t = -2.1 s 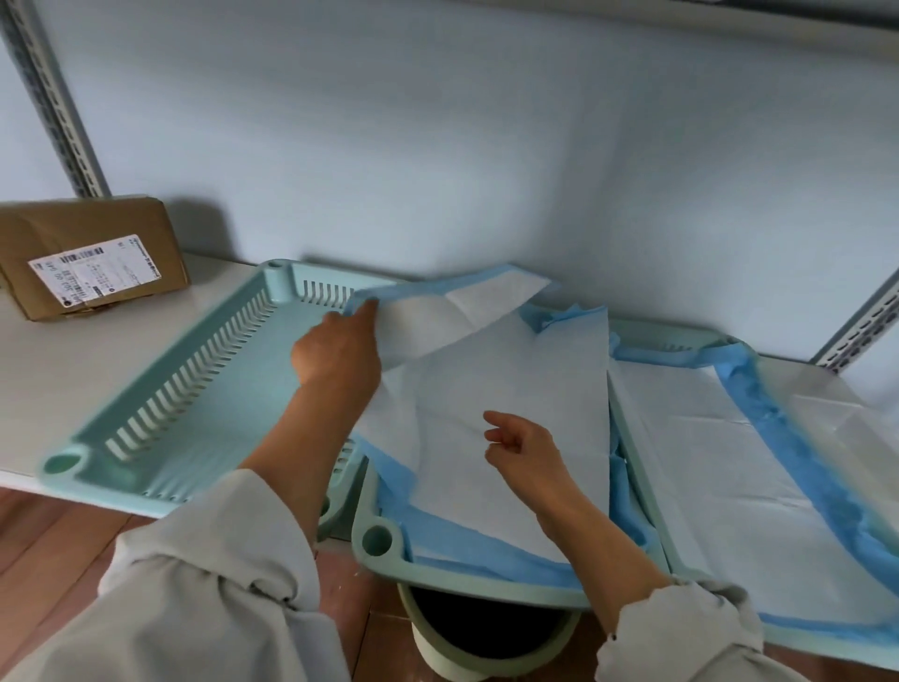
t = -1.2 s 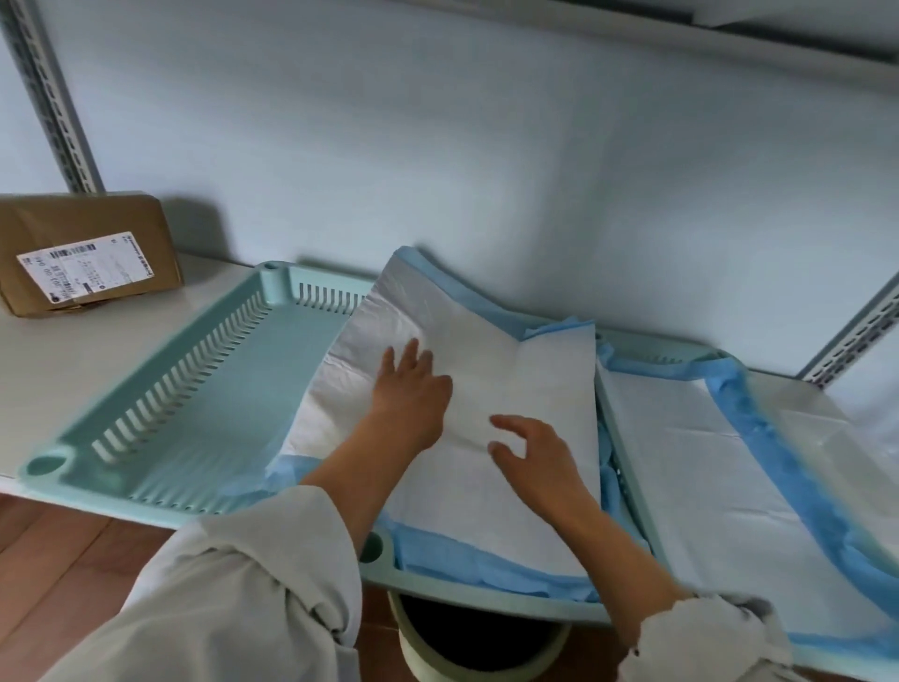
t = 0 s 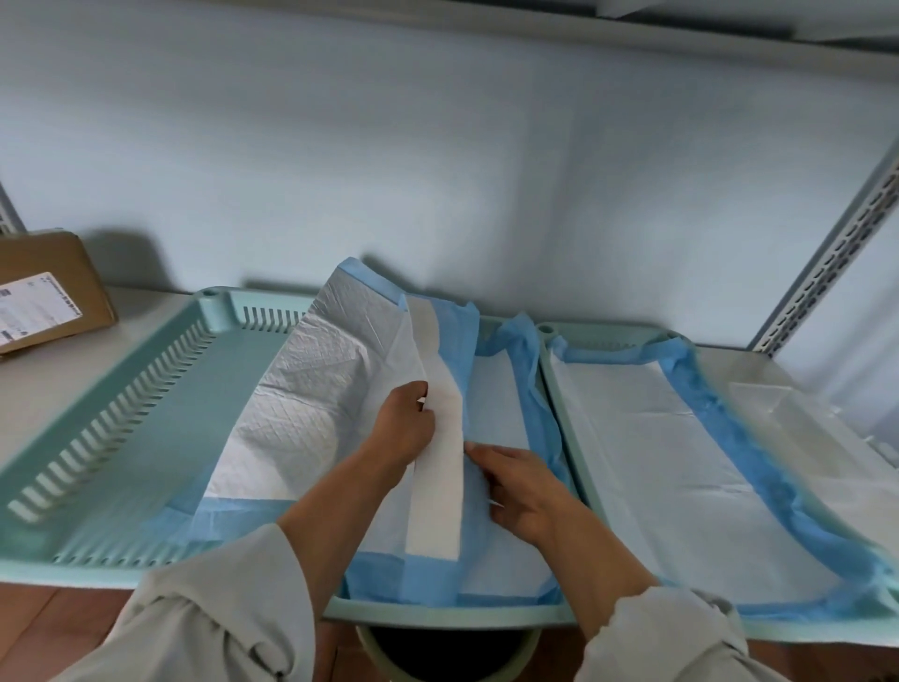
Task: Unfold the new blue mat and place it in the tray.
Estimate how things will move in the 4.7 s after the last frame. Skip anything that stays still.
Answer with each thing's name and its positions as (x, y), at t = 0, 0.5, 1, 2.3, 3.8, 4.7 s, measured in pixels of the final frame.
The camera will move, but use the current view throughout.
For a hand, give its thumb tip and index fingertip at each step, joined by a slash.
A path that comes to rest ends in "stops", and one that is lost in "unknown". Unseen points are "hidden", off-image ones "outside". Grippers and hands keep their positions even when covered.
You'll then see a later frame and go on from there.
white pad with blue border: (358, 429) (391, 435) (472, 434) (457, 440) (450, 504) (414, 497)
left hand: (422, 412)/(432, 394) (473, 434)/(468, 390) (531, 470)/(551, 443) (347, 505)/(351, 496) (370, 411)/(378, 408) (369, 398)/(373, 328)
right hand: (459, 449)/(455, 455) (484, 445)/(485, 439) (598, 473)/(602, 475) (378, 560)/(385, 535) (456, 439)/(440, 372) (476, 445)/(469, 429)

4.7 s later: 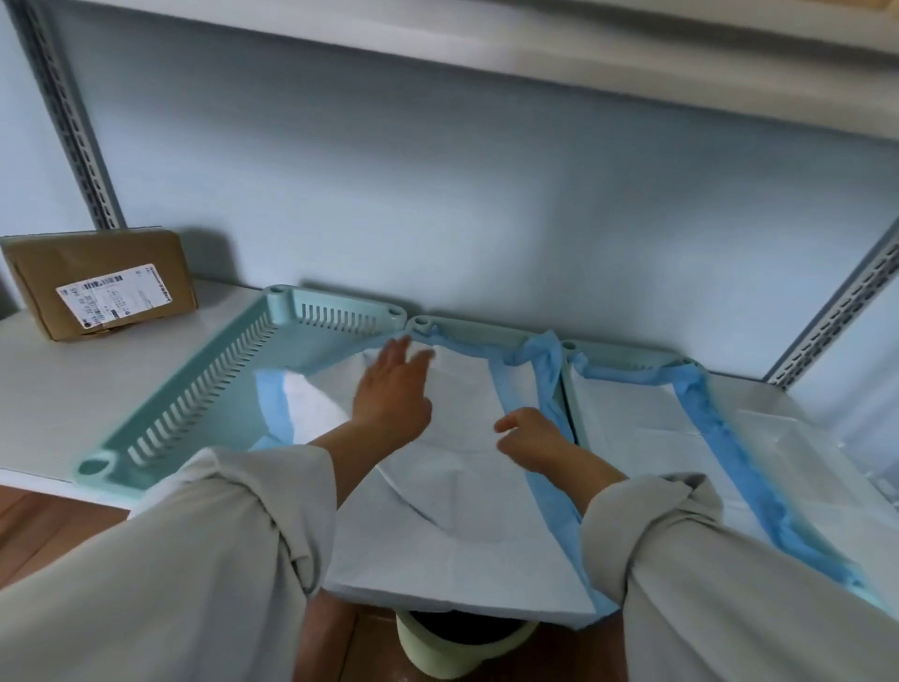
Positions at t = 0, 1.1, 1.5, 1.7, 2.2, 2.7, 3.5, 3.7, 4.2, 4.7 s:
white pad with blue border: (449, 478) (487, 474) (512, 485) (526, 483) (532, 474) (501, 472) (522, 312) (514, 374) (505, 483) (497, 467)
left hand: (420, 392)/(427, 336) (529, 427)/(509, 363) (570, 390)/(555, 346) (598, 366)/(582, 361) (588, 371)/(563, 354) (500, 378)/(488, 363) (446, 234)/(481, 199) (424, 385)/(468, 359) (435, 505)/(437, 490) (362, 418)/(355, 396)
right hand: (504, 441)/(498, 428) (570, 365)/(565, 381) (604, 337)/(597, 369) (617, 328)/(614, 356) (698, 268)/(683, 286) (617, 331)/(611, 313) (666, 280)/(639, 226) (607, 411)/(571, 376) (542, 559)/(566, 563) (465, 498)/(473, 470)

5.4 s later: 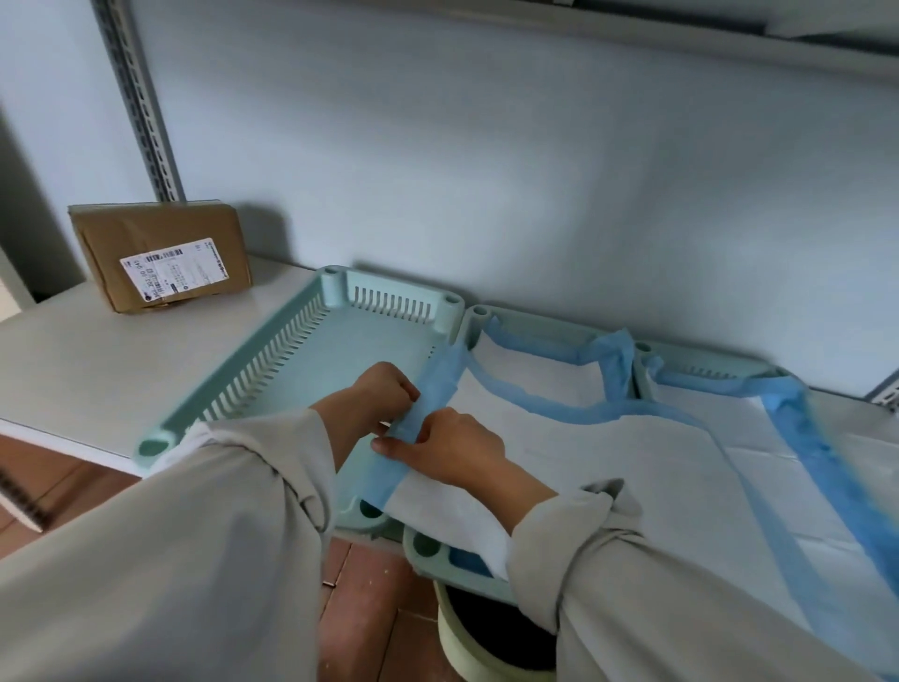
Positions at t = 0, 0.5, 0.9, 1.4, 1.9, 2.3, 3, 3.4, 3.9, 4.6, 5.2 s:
white pad with blue border: (576, 471) (581, 483) (570, 484) (581, 505) (570, 511) (579, 497) (560, 497) (570, 526) (533, 539) (526, 528) (511, 491)
left hand: (401, 405)/(419, 401) (389, 410)/(408, 420) (421, 435)/(396, 443) (458, 517)/(471, 518) (506, 579)/(509, 566) (566, 574)/(570, 537) (521, 533)/(544, 513) (529, 492)/(538, 475) (434, 511)/(421, 479) (427, 425)/(406, 385) (410, 370)/(411, 365)
right hand: (374, 438)/(415, 438) (387, 454)/(396, 474) (425, 469)/(399, 468) (451, 563)/(465, 559) (604, 599)/(579, 575) (608, 557)/(593, 546) (767, 623)/(745, 585) (695, 613)/(660, 605) outside (599, 471)/(603, 464) (603, 393)/(598, 397)

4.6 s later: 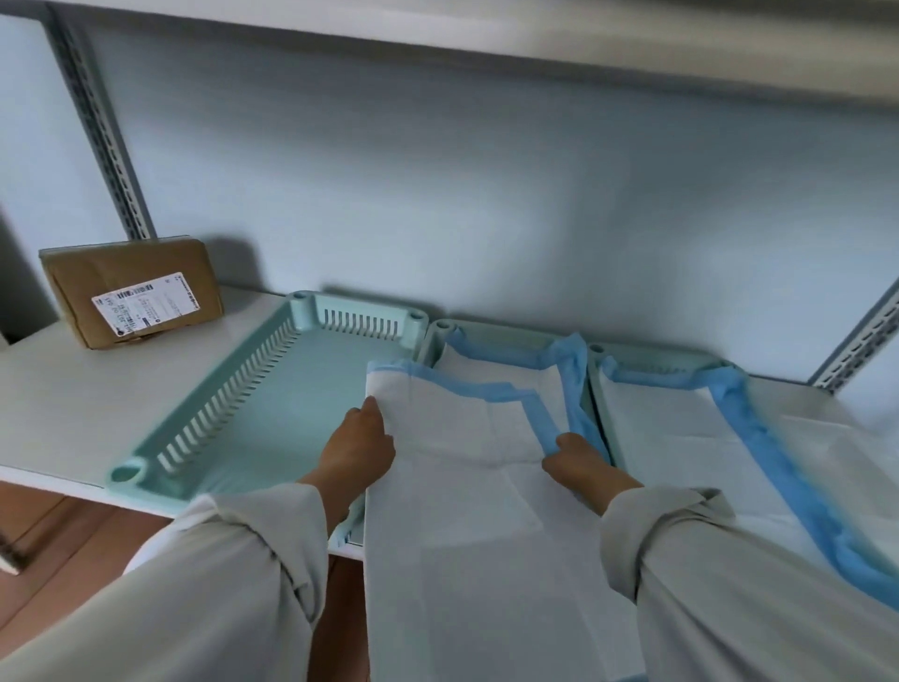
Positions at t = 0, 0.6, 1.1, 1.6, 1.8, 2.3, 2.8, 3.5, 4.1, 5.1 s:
white pad with blue border: (485, 520) (471, 488) (472, 496) (465, 506) (472, 506) (476, 520) (429, 471) (320, 388) (308, 404) (293, 412)
left hand: (387, 431)/(367, 396) (372, 382)/(374, 377) (386, 399)/(352, 372) (359, 432)/(346, 369) (366, 429)/(374, 374) (376, 411)/(357, 345) (316, 459)/(330, 445) (226, 366)/(238, 345) (207, 388)/(231, 371) (252, 429)/(276, 400)
right hand: (551, 462)/(556, 456) (551, 391)/(549, 395) (528, 442)/(547, 444) (528, 483)/(550, 470) (541, 463)/(553, 462) (544, 467)/(562, 466) (482, 430)/(504, 421) (384, 364)/(400, 344) (375, 386)/(383, 354) (337, 433)/(337, 405)

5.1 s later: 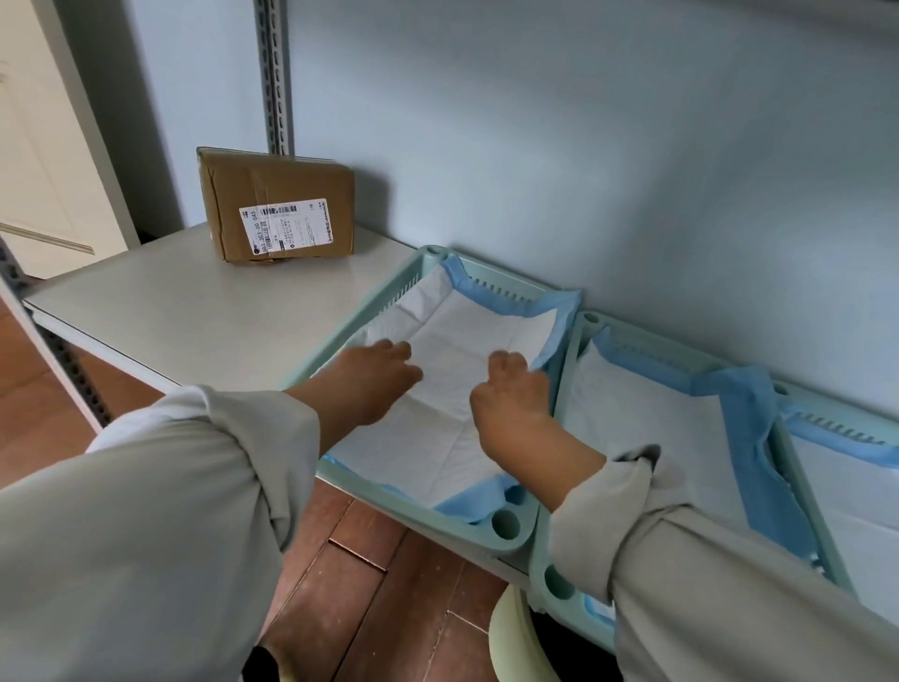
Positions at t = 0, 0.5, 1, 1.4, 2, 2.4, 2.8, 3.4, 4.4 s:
white pad with blue border: (438, 387) (439, 385) (435, 386) (443, 388) (454, 398) (452, 403) (460, 391) (452, 400) (427, 386)
left hand: (391, 394)/(416, 366) (379, 478)/(385, 380) (380, 500)/(384, 388) (420, 377)/(409, 349) (438, 356)/(425, 321) (455, 333)/(453, 307) (464, 334)/(430, 306) (459, 321)/(443, 288) (417, 498)/(416, 393)
right hand: (489, 426)/(486, 390) (470, 506)/(469, 499) (421, 498)/(433, 421) (392, 447)/(412, 391) (435, 373)/(457, 344) (456, 361)/(468, 334) (471, 339)/(506, 317) (475, 331)/(506, 311) (451, 500)/(461, 405)

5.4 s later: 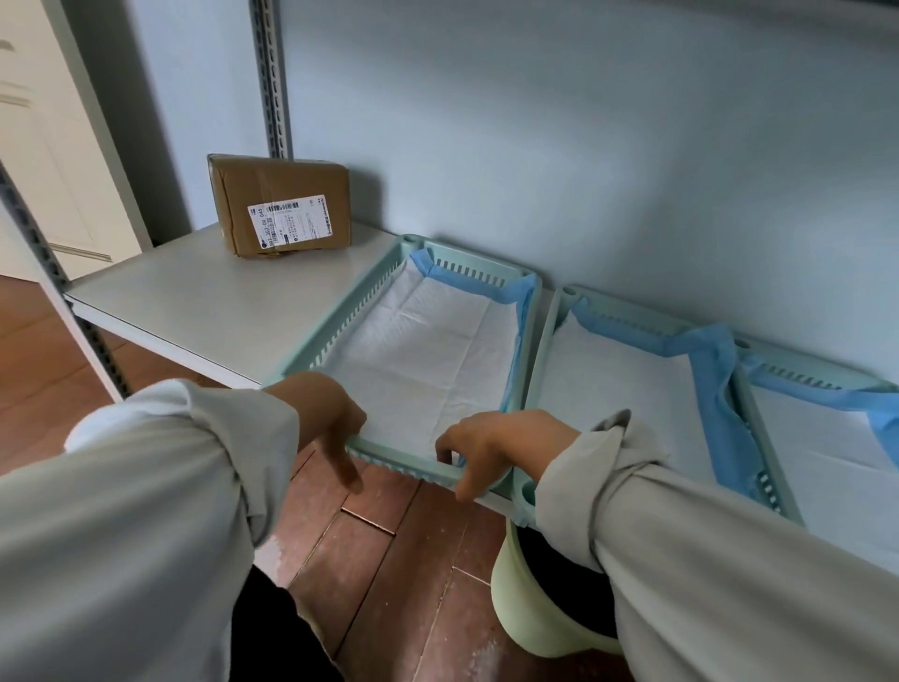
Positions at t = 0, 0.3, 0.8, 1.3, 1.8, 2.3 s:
teal slotted plastic tray: (414, 366) (411, 364) (415, 360) (433, 358) (433, 356) (440, 357)
teal slotted plastic tray: (639, 422) (639, 422) (639, 422) (610, 418) (613, 413) (602, 411)
left hand: (365, 484)/(345, 431) (361, 478)/(357, 433) (471, 500)/(472, 447) (463, 493)/(483, 445) (462, 498)/(483, 440) (491, 511)/(525, 416)
right hand: (454, 493)/(444, 465) (453, 491)/(445, 456) (547, 501)/(550, 437) (596, 554)/(594, 535) (593, 551)/(597, 527) (634, 557)/(623, 524)

